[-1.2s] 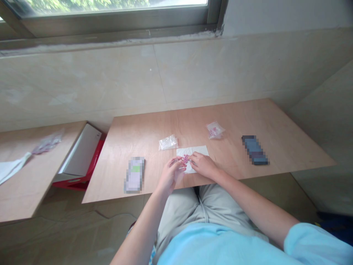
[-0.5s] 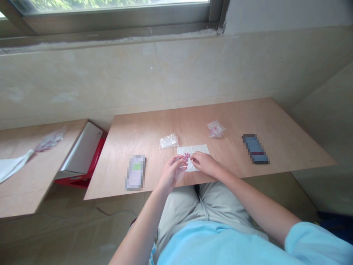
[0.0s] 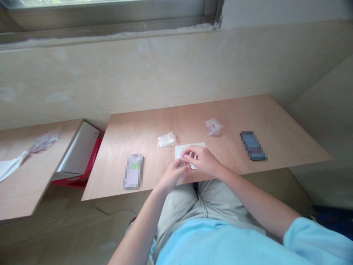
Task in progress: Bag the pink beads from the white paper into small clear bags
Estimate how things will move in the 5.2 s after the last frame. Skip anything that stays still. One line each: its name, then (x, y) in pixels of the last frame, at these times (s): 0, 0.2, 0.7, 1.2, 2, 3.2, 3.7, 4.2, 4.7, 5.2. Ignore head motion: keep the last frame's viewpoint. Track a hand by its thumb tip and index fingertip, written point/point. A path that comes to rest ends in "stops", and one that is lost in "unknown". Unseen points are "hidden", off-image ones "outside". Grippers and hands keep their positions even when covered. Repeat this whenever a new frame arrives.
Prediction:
small clear plastic bag: (181, 175) (181, 174) (180, 172) (180, 172) (181, 173) (181, 174) (182, 173) (183, 169) (192, 171) (190, 169)
left hand: (191, 166)/(191, 162) (188, 163)/(187, 161) (185, 161)/(185, 159) (187, 162)/(185, 159) (187, 162)/(186, 160) (186, 161)/(186, 160) (191, 165)/(189, 162) (186, 161)/(189, 159) (190, 165)/(191, 157) (189, 163)/(188, 164)
right hand: (187, 157)/(184, 157) (194, 153)/(192, 154) (192, 159)/(188, 155) (192, 157)/(192, 158) (193, 156)/(191, 155) (196, 154)/(194, 154) (193, 150)/(191, 149) (190, 157)/(187, 156) (192, 165)/(191, 166) (192, 164)/(193, 165)

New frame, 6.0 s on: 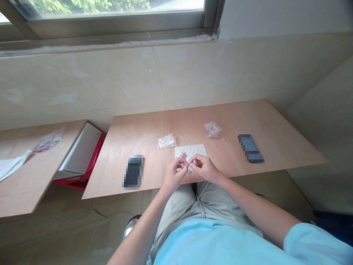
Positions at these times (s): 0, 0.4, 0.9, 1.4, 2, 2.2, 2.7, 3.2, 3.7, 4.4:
left hand: (188, 165)/(188, 165) (189, 165)/(188, 166) (189, 165)/(189, 165) (187, 164)/(187, 164) (186, 162)/(185, 164) (185, 161)/(185, 163) (182, 159)/(184, 160) (188, 163)/(188, 164) (189, 165)/(188, 166) (185, 159)/(184, 162)

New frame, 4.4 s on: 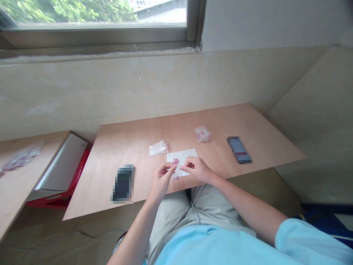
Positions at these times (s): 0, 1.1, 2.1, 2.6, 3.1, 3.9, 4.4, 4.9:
small clear plastic bag: (178, 173) (183, 173) (180, 170) (190, 145) (195, 141) (202, 135) stops
small clear plastic bag: hidden hidden hidden hidden hidden (161, 149) (159, 147) (181, 174)
left hand: (176, 167)/(175, 169) (179, 170)/(176, 164) (181, 172)/(180, 166) (177, 169)/(173, 160) (153, 168)/(151, 168) (162, 155)/(164, 151) (158, 152)/(160, 151) (176, 175)/(181, 172)
right hand: (181, 168)/(188, 171) (181, 166)/(182, 170) (182, 169)/(180, 171) (192, 146)/(191, 147) unknown

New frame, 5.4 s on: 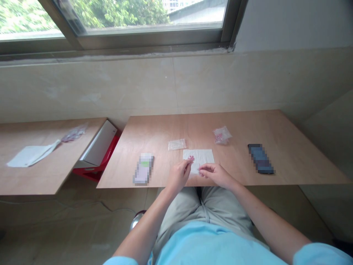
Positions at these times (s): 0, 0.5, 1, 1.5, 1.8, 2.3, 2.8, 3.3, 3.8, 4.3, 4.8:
small clear plastic bag: (195, 169) (201, 171) (199, 175) (196, 172) (194, 174) (192, 175) (191, 175) (190, 175) (188, 175) (186, 171) (185, 169)
left hand: (191, 165)/(194, 163) (203, 182)/(203, 161) (208, 186)/(204, 169) (200, 177)/(200, 167) (197, 177)/(199, 170) (197, 185)/(200, 179) (193, 178)/(195, 172) (195, 178)/(194, 172) (191, 174)/(192, 170) (187, 171)/(187, 167) (186, 169)/(185, 166)
right hand: (201, 172)/(198, 171) (201, 171)/(203, 172) (201, 174)/(205, 178) (203, 168)/(201, 171) (201, 178)/(195, 173) (198, 192)/(196, 189) (199, 186)/(189, 174) (198, 189)/(187, 178) (200, 183)/(189, 177) (204, 162)/(200, 160) (195, 159)/(193, 158)

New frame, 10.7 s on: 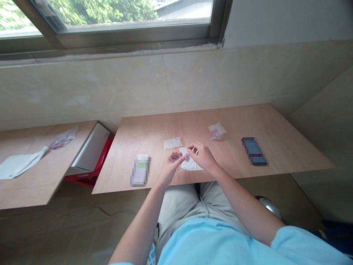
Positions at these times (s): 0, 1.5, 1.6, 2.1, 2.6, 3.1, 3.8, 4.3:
left hand: (185, 157)/(183, 156) (179, 154)/(179, 154) (178, 153)/(178, 153) (180, 155)/(179, 153) (181, 156)/(181, 154) (184, 157)/(183, 155) (179, 154)/(180, 153) (180, 154)/(180, 153)
right hand: (189, 151)/(187, 152) (192, 156)/(190, 156) (192, 157)/(191, 157) (188, 159)/(188, 159) (191, 158)/(190, 159) (183, 150)/(181, 151) (191, 157)/(188, 156) (191, 156)/(191, 156)

